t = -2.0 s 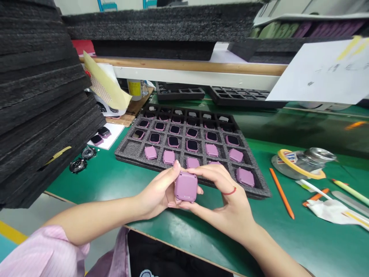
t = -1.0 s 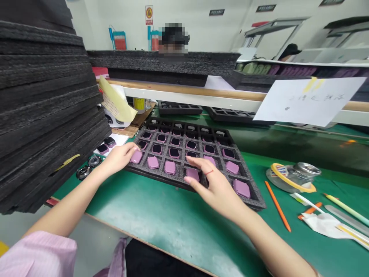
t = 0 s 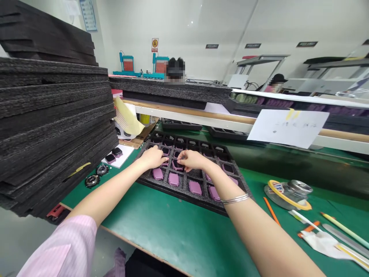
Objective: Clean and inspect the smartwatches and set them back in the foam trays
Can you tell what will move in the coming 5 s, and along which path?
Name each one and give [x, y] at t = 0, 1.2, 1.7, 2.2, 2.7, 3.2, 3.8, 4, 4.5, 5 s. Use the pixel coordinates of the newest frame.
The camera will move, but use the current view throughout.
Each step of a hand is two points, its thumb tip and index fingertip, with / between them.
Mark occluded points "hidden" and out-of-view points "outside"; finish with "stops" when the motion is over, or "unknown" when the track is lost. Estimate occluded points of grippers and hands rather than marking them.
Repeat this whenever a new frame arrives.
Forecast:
purple smartwatch: [182, 162] [202, 196] [214, 202] [213, 203] [212, 203] [213, 204] [207, 202] [209, 204] [217, 203] [217, 201]
purple smartwatch: [176, 165] [195, 196] [207, 203] [207, 205] [206, 203] [207, 207] [200, 203] [202, 205] [209, 204] [211, 203]
purple smartwatch: hidden [187, 193] [200, 202] [201, 203] [200, 200] [200, 204] [193, 202] [195, 204] [202, 202] [204, 200]
purple smartwatch: [164, 161] [181, 192] [192, 203] [192, 203] [191, 201] [192, 204] [184, 203] [186, 206] [193, 202] [195, 199]
left hand: [168, 159]/[164, 155] [204, 189]/[203, 195] [202, 184]/[209, 200] [216, 231]/[212, 208] [214, 214]/[211, 205] [215, 231]/[211, 211] [213, 223]/[206, 198] [213, 223]/[210, 200] [218, 233]/[209, 187] [213, 214]/[211, 202]
right hand: [173, 161]/[175, 160] [189, 207]/[190, 184] [190, 211]/[202, 171] [189, 220]/[202, 172] [189, 213]/[203, 173] [187, 219]/[203, 173] [219, 203]/[208, 170] [213, 191]/[192, 176] [189, 214]/[209, 169] [190, 215]/[210, 169]

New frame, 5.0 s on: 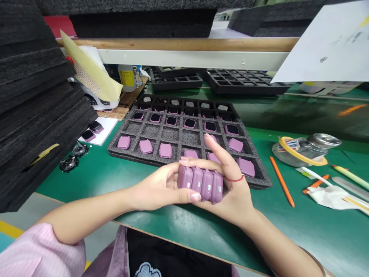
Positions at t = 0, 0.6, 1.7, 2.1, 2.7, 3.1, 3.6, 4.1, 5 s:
purple smartwatch: [217, 188] [214, 187] [206, 194] [203, 188] [204, 192] [209, 184] [191, 172] [193, 181] [192, 181]
purple smartwatch: [207, 185] [204, 184] [195, 185] [192, 185] [193, 189] [198, 181] [179, 174] [177, 181] [177, 180]
purple smartwatch: [197, 181] [195, 181] [186, 182] [183, 184] [184, 188] [189, 179] [171, 173] [170, 181] [170, 180]
purple smartwatch: [185, 178] [184, 179] [176, 181] [174, 183] [173, 189] [179, 178] [164, 173] [164, 180] [163, 179]
left hand: [208, 199]/[206, 178] [208, 206]/[201, 174] [205, 196]/[200, 174] [210, 209]/[203, 176] [206, 204]/[204, 180] [209, 219]/[193, 147] [187, 161]/[197, 170] [183, 170]/[204, 174] [181, 162]/[197, 169]
right hand: [179, 198]/[207, 135] [178, 197]/[204, 138] [175, 196]/[200, 147] [176, 215]/[197, 153] [207, 167]/[180, 151] [175, 191]/[199, 136] [189, 183]/[197, 181] [185, 202]/[195, 160] [222, 205]/[202, 196]

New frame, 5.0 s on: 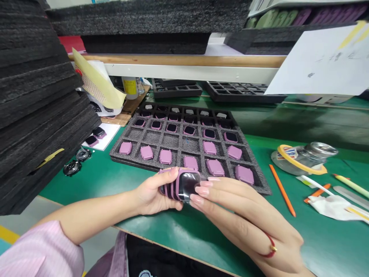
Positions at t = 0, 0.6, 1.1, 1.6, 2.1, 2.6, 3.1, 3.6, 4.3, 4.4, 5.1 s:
purple smartwatch: [189, 186] [190, 187] [187, 179] [187, 142] stops
purple smartwatch: [175, 185] [178, 182] [174, 184] [175, 183] [177, 180] [180, 184] [180, 185] [179, 183] [181, 186] [180, 186] [166, 140]
left hand: [179, 168]/[195, 175] [183, 169]/[192, 175] [183, 162]/[193, 176] [184, 169]/[187, 174] [178, 159]/[184, 179] [180, 160]/[194, 177] [179, 161]/[193, 178] [176, 160]/[189, 176] [181, 161]/[192, 180] [180, 161]/[193, 180] [185, 167]/[188, 180]
right hand: [218, 211]/[197, 200] [178, 198]/[184, 171] [185, 186]/[187, 163] [189, 141]/[186, 135] [173, 191]/[181, 189] [221, 154]/[223, 153] [205, 172]/[206, 170] [190, 201]/[178, 197] [176, 196]/[182, 168] [176, 194]/[180, 169] [168, 140]/[167, 132]

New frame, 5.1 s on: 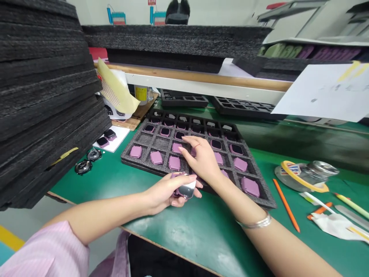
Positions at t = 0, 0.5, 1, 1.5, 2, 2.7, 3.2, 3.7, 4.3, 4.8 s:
purple smartwatch: [187, 189] [189, 184] [193, 186] [194, 188] [196, 188] [194, 192] [194, 190] [199, 190] [198, 190] [183, 180]
purple smartwatch: [176, 191] [177, 188] [179, 189] [180, 189] [181, 190] [179, 192] [180, 192] [176, 177] [183, 186] [174, 186]
white cleaning cloth: [333, 225] [333, 225] [333, 225] [333, 225] [333, 225] [333, 225] [333, 225] [333, 225] [333, 225] [328, 192]
left hand: [201, 174]/[201, 187] [192, 162]/[198, 181] [196, 162]/[208, 181] [197, 165]/[209, 183] [197, 165]/[206, 183] [196, 163]/[202, 188] [197, 164]/[203, 185] [200, 173]/[188, 182] [200, 166]/[194, 184] [182, 166]/[198, 175]
right hand: [179, 147]/[179, 139] [188, 192]/[194, 193] [237, 164]/[236, 168] [225, 177]/[229, 176] [208, 212]/[198, 202] [188, 204]/[196, 178] [192, 197]/[195, 176] [197, 192]/[203, 179] [195, 192]/[200, 177] [287, 191]/[272, 180]

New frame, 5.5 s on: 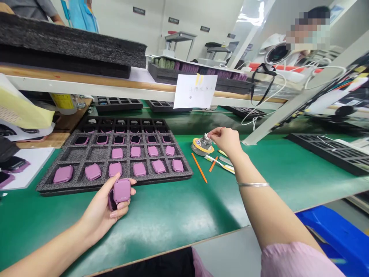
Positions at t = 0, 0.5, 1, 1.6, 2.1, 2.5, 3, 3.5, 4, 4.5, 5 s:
purple smartwatch: [122, 191] [125, 193] [123, 190] [129, 198] [128, 198] [128, 201] [132, 199] [110, 156] [98, 157] stops
purple smartwatch: [112, 199] [105, 204] [97, 209] [101, 210] [97, 210] [86, 219] [98, 206] [95, 212] [99, 216] [100, 203] [112, 199]
white cleaning cloth: [207, 138] [138, 170] [110, 198] [138, 169] [178, 177] stops
left hand: [122, 176]/[133, 180] [123, 174]/[133, 185] [122, 170]/[130, 187] [126, 172]/[141, 189] [122, 172]/[141, 189] [129, 179]/[142, 197] [146, 212]/[145, 195] [140, 191]/[142, 201] [121, 175]/[142, 203] [122, 172]/[135, 190] [122, 170]/[141, 190]
right hand: [206, 133]/[209, 135] [147, 166]/[145, 168] [124, 190]/[121, 194] [145, 166]/[143, 168] [144, 185]/[143, 167] [129, 215]/[122, 188] [133, 214]/[123, 189] [104, 162]/[107, 151] [114, 174]/[109, 170] [125, 206]/[129, 205] [155, 161]/[158, 166]

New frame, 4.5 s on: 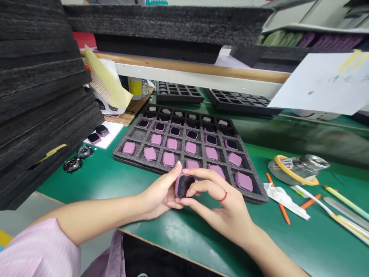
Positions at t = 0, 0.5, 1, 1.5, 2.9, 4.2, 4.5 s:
purple smartwatch: [184, 187] [187, 188] [189, 187] [188, 187] [177, 152] [139, 130] [139, 130]
purple smartwatch: [211, 139] [211, 139] [211, 139] [211, 139] [211, 139] [201, 122] [214, 132]
left hand: [189, 162]/[194, 185] [184, 159]/[202, 187] [188, 160]/[204, 187] [186, 160]/[193, 191] [193, 172]/[185, 189] [204, 196]/[187, 205] unknown
right hand: [183, 196]/[188, 196] [235, 163]/[234, 171] [215, 178]/[219, 177] [205, 202]/[195, 195] [173, 159]/[175, 148] [200, 126]/[201, 119] [210, 133]/[212, 127]

